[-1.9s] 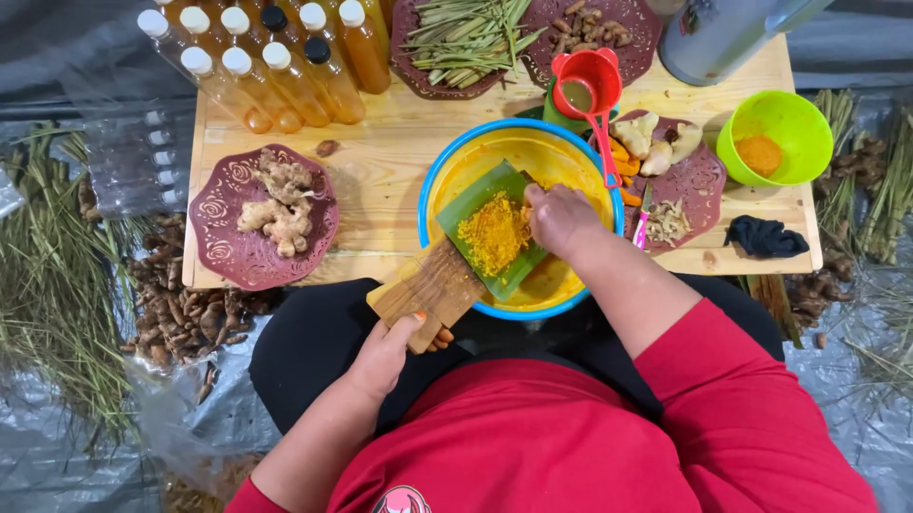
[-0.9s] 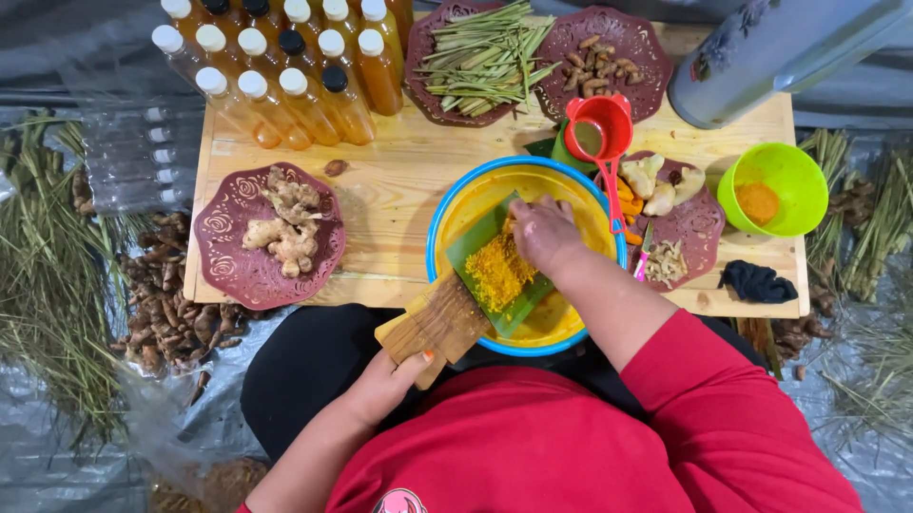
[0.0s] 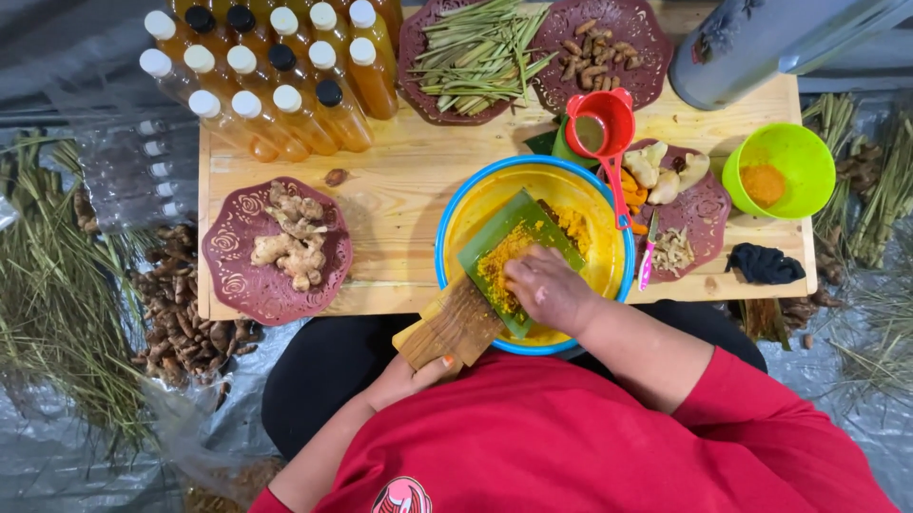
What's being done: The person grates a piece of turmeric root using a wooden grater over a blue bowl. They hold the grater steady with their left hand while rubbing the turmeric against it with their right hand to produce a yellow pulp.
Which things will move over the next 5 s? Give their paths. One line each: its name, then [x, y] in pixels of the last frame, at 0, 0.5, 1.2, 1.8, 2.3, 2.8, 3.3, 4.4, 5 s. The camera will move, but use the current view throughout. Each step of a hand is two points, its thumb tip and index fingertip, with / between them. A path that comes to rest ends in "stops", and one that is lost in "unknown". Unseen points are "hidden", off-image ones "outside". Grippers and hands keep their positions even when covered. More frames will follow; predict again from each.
right hand: [511, 284]/[504, 278] [552, 264]/[548, 255] [546, 321]/[536, 308] [531, 284]/[524, 277] [517, 307]/[519, 302] [550, 270]/[553, 260] [526, 293]/[523, 285] [537, 274]/[539, 273] [523, 280]/[519, 268]

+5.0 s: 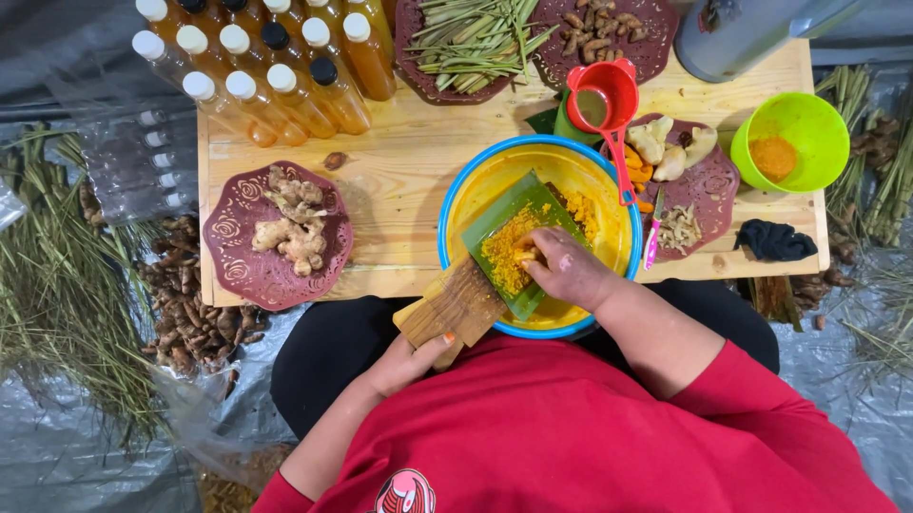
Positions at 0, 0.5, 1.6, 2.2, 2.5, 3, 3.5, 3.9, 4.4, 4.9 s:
small turmeric root piece: [526, 254] [518, 253] [539, 222] [534, 219] [521, 221] [500, 236] [527, 222] [531, 228] [540, 226] [521, 259]
right hand: [524, 261]/[520, 249] [519, 259]/[522, 251] [544, 224]/[543, 221] [533, 223]/[537, 218] [522, 224]/[522, 221] [502, 235]/[501, 237] [535, 227]/[533, 219] [539, 230]/[533, 226] [544, 230]/[537, 226] [528, 266]/[521, 250]

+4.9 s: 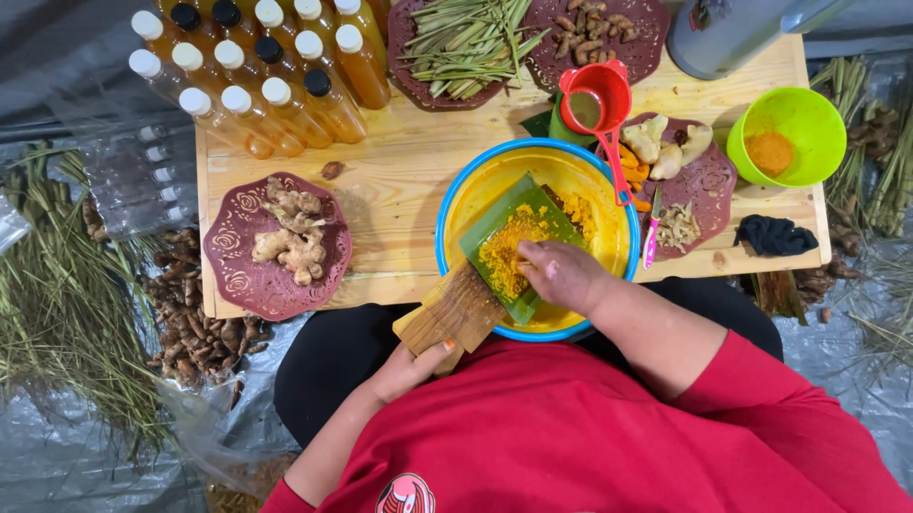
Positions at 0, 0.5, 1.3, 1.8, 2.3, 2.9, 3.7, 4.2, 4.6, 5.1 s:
small turmeric root piece: [519, 262] [516, 256] [511, 245] [525, 217] hidden hidden hidden hidden hidden hidden
right hand: [526, 269]/[518, 253] [561, 242]/[558, 231] [516, 257]/[511, 248] [532, 221]/[526, 219] [502, 245]/[493, 237] [511, 236]/[502, 231] [509, 244]/[503, 248] [523, 243]/[507, 237] [514, 271]/[500, 250] [557, 236]/[546, 218]

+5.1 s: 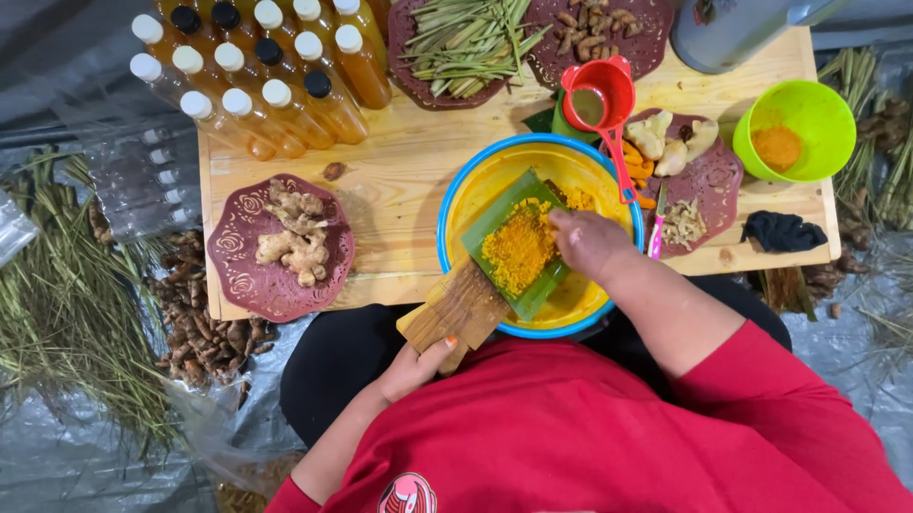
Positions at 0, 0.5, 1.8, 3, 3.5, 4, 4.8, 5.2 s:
small turmeric root piece: hidden [534, 236] [503, 263] [537, 203] hidden hidden hidden hidden
right hand: [561, 235]/[550, 216] [531, 249]/[527, 235] [502, 270]/[499, 267] [549, 202]/[542, 200] [516, 260]/[503, 247] [578, 240]/[564, 224] [521, 258]/[509, 253] [528, 233]/[521, 230]

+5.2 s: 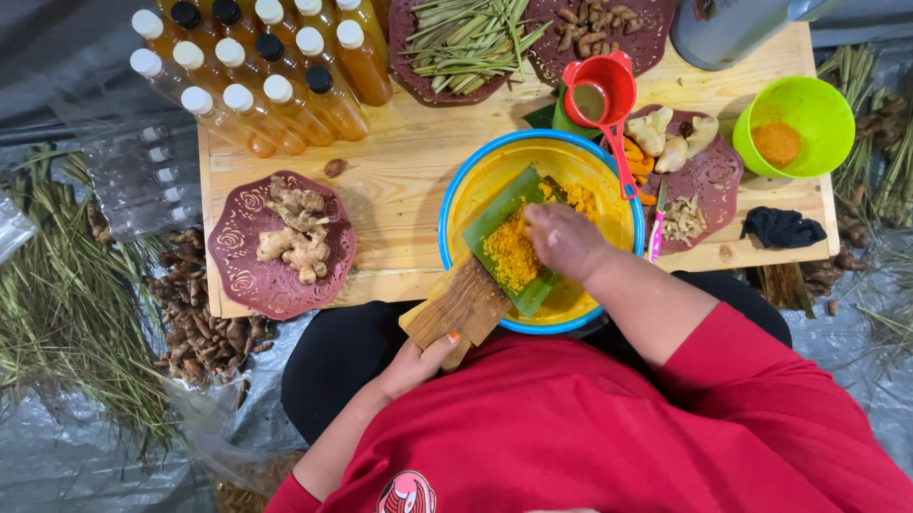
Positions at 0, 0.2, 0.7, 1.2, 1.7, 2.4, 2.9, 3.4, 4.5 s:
small turmeric root piece: hidden hidden [565, 206] [531, 226] [524, 228] [531, 219] [537, 213] [503, 235] [524, 234]
right hand: [532, 228]/[525, 225] [519, 247]/[512, 246] [575, 216]/[564, 206] [536, 232]/[535, 220] [524, 231]/[524, 224] [527, 250]/[524, 249] [539, 219]/[539, 219] [506, 243]/[507, 241] [526, 235]/[521, 227]

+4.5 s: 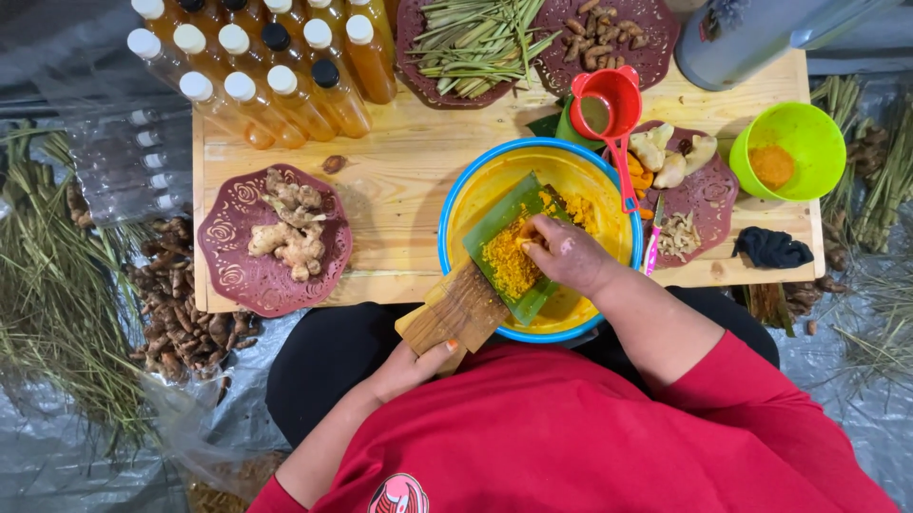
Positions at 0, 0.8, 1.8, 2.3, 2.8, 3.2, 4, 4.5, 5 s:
small turmeric root piece: [525, 241] [524, 239] [514, 247] [537, 228] [522, 262] [546, 238] [523, 245] [530, 222] [521, 218]
right hand: [527, 243]/[522, 234] [526, 246]/[525, 241] [514, 257]/[517, 251] [540, 236]/[539, 237] [523, 268]/[515, 266] [550, 250]/[545, 239] [523, 251]/[517, 247] [531, 229]/[529, 232] [521, 227]/[519, 230]

